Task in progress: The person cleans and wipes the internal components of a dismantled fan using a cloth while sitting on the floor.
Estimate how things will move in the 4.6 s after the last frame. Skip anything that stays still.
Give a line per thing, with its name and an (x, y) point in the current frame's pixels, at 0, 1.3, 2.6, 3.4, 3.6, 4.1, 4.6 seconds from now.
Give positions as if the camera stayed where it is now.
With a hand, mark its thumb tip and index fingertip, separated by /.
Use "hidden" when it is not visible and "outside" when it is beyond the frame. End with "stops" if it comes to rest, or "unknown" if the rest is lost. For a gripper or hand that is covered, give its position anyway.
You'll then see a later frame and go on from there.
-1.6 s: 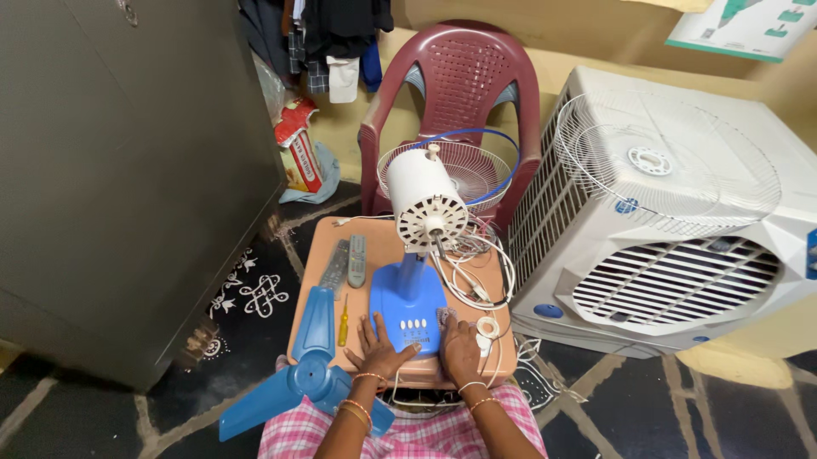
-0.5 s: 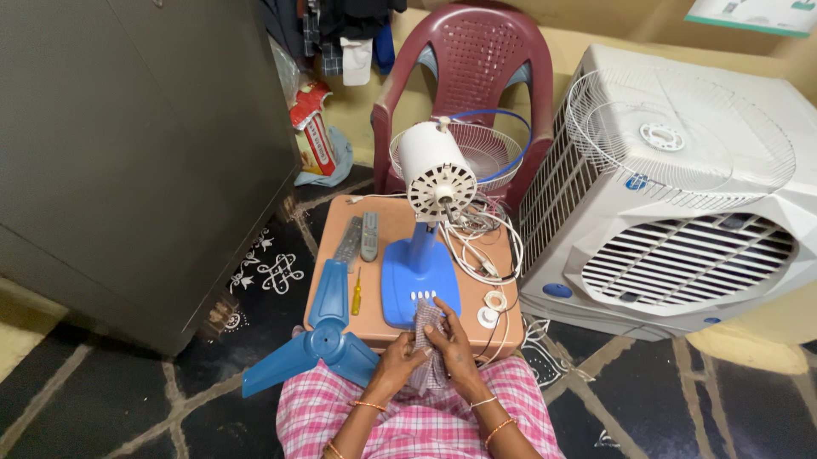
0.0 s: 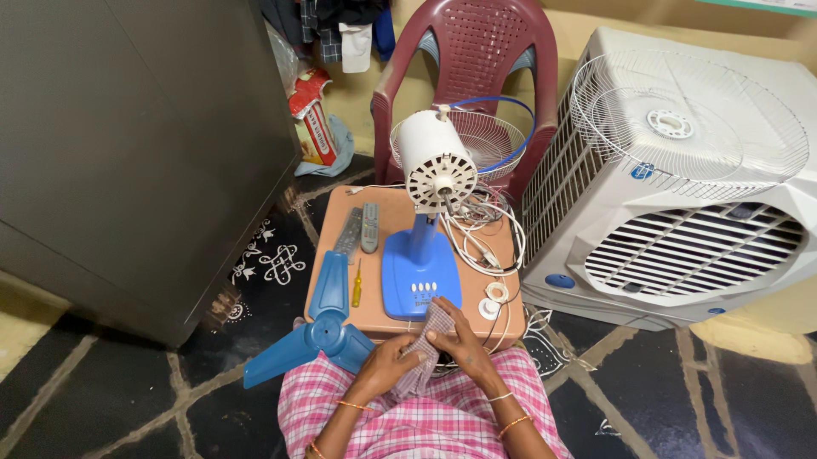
purple checked cloth: (425, 347) (419, 373) (405, 239) (414, 273) (417, 270) (398, 274) (395, 274)
left hand: (423, 356)/(423, 345) (425, 365)/(428, 356) (415, 248)/(408, 222) (399, 296)/(417, 269) (415, 301)/(425, 266) (409, 302)/(411, 270) (397, 303)/(408, 273)
right hand: (429, 334)/(435, 301) (415, 348)/(415, 335) (415, 312)/(438, 263) stops

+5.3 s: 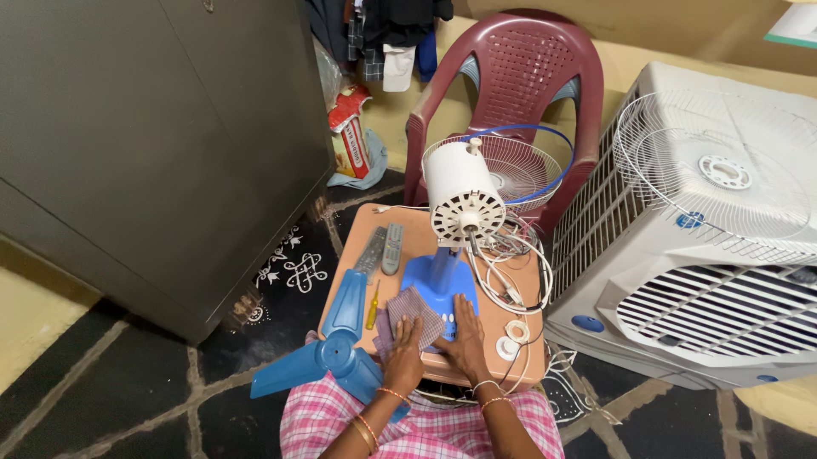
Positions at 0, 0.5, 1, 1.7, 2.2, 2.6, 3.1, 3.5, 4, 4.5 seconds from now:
purple checked cloth: (407, 319) (408, 319) (409, 306) (423, 306) (448, 300) (454, 295) (459, 271) (453, 266) (457, 260) (461, 259)
left hand: (413, 357)/(417, 317) (417, 350)/(417, 318) (415, 324)/(416, 300) (437, 331)/(443, 305) (434, 313)/(446, 301) (442, 302)/(431, 295) (442, 296)/(442, 270) (449, 297)/(452, 263) (442, 289)/(446, 263) (439, 285)/(440, 262)
right hand: (431, 339)/(459, 295) (434, 339)/(460, 307) (431, 337)/(461, 308) (436, 339)/(459, 317) (459, 315)/(460, 302) (473, 294)/(470, 292) (470, 282)/(477, 265) (473, 281)/(482, 261) (481, 271)/(486, 257) (488, 270)/(494, 254)

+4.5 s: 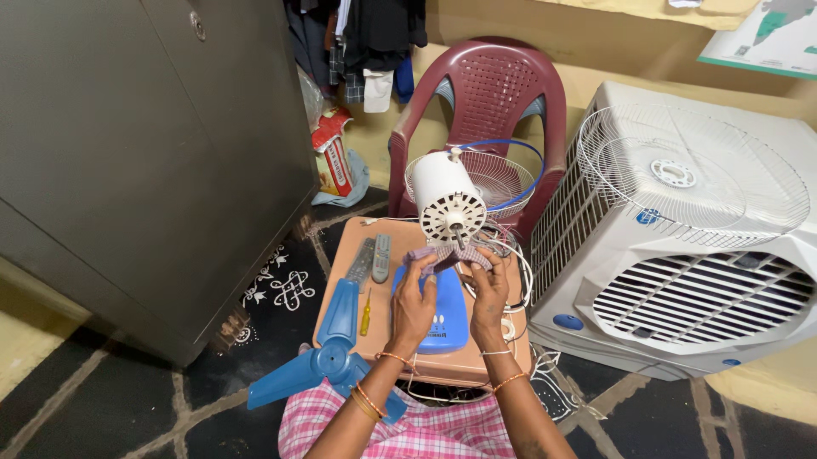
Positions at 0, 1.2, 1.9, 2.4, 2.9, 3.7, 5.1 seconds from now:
purple checked cloth: (449, 256) (455, 250) (470, 243) (460, 253) (486, 220) (463, 249) (489, 217)
left hand: (430, 281)/(431, 259) (418, 250)/(406, 219) (432, 226)/(451, 185) (447, 218)/(451, 185) stops
right hand: (474, 266)/(478, 251) (472, 233)/(481, 219) (476, 224)/(481, 205) (466, 244)/(478, 229) (480, 222)/(487, 206) (475, 234)/(481, 222) (491, 215)/(510, 196)

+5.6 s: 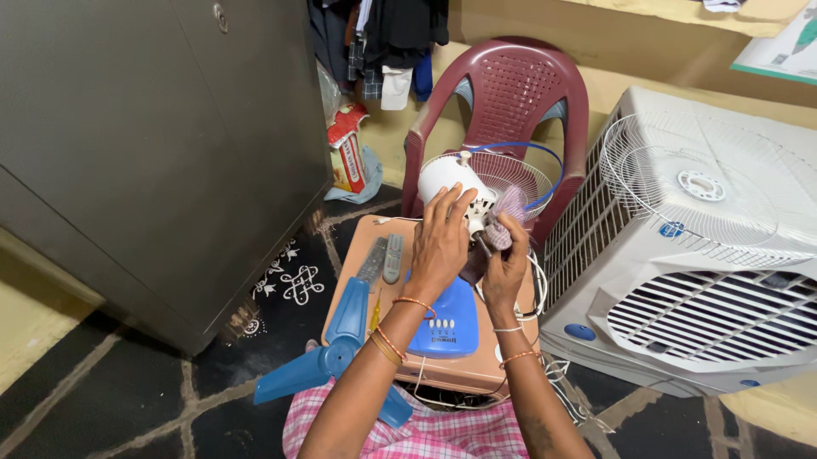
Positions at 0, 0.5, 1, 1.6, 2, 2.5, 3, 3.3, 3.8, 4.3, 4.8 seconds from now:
purple checked cloth: (503, 222) (537, 222) (484, 200) (489, 202) (491, 210) (495, 241) (485, 209) (495, 229) (480, 267) (499, 235) (496, 203)
left hand: (463, 227)/(471, 189) (461, 228)/(469, 191) (462, 227)/(467, 192) (463, 225)/(470, 193) (473, 227)/(471, 191) (486, 221)/(472, 194) (479, 217)/(470, 192) stops
right hand: (494, 241)/(502, 218) (555, 205)/(577, 185) (482, 194)/(476, 175) (480, 178)/(470, 165) (496, 191)/(486, 176) (511, 213)/(501, 206) (486, 187)/(477, 176) (508, 201)/(498, 187) (498, 229)/(486, 219) (510, 203)/(506, 193) (495, 187)/(488, 177)

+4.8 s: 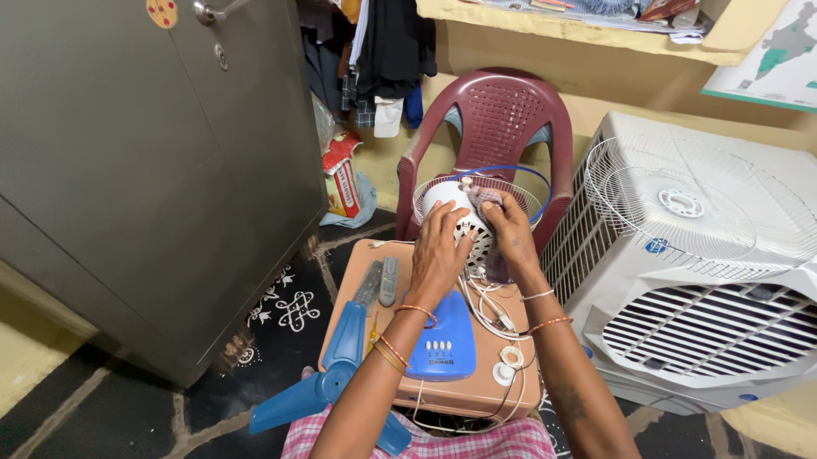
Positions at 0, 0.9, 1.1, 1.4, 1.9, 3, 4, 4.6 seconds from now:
purple checked cloth: (489, 219) (498, 245) (500, 222) (469, 212) (466, 197) (468, 186) (487, 188) (494, 246)
right hand: (487, 204)/(480, 195) (504, 225)/(502, 210) (519, 197)/(517, 182) (465, 202)/(458, 187) (459, 193)/(449, 184) (458, 167)/(455, 160) (483, 185)/(478, 178) (495, 225)/(485, 223)

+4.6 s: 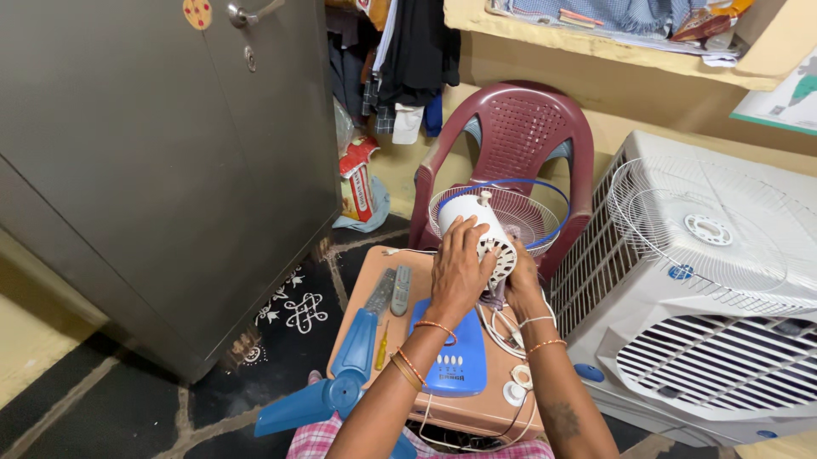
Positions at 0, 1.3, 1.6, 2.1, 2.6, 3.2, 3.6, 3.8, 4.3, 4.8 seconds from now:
purple checked cloth: (508, 261) (510, 277) (513, 272) (503, 229) (404, 200) (478, 228) (460, 237) (448, 257) (465, 226) (476, 223)
left hand: (494, 252)/(483, 225) (494, 251)/(482, 224) (491, 256)/(482, 225) (518, 259)/(490, 214) (419, 216)/(398, 204) (491, 255)/(481, 226) (475, 272)/(454, 242) (469, 280)/(447, 259) (474, 262)/(472, 230) (488, 254)/(486, 223)
right hand: (510, 240)/(500, 237) (523, 261)/(519, 242) (523, 253)/(522, 236) (534, 224)/(510, 201) (486, 245)/(490, 222) (490, 258)/(496, 234) (487, 262)/(485, 223) (481, 258)/(484, 224) (486, 257)/(491, 225) (490, 257)/(508, 216)

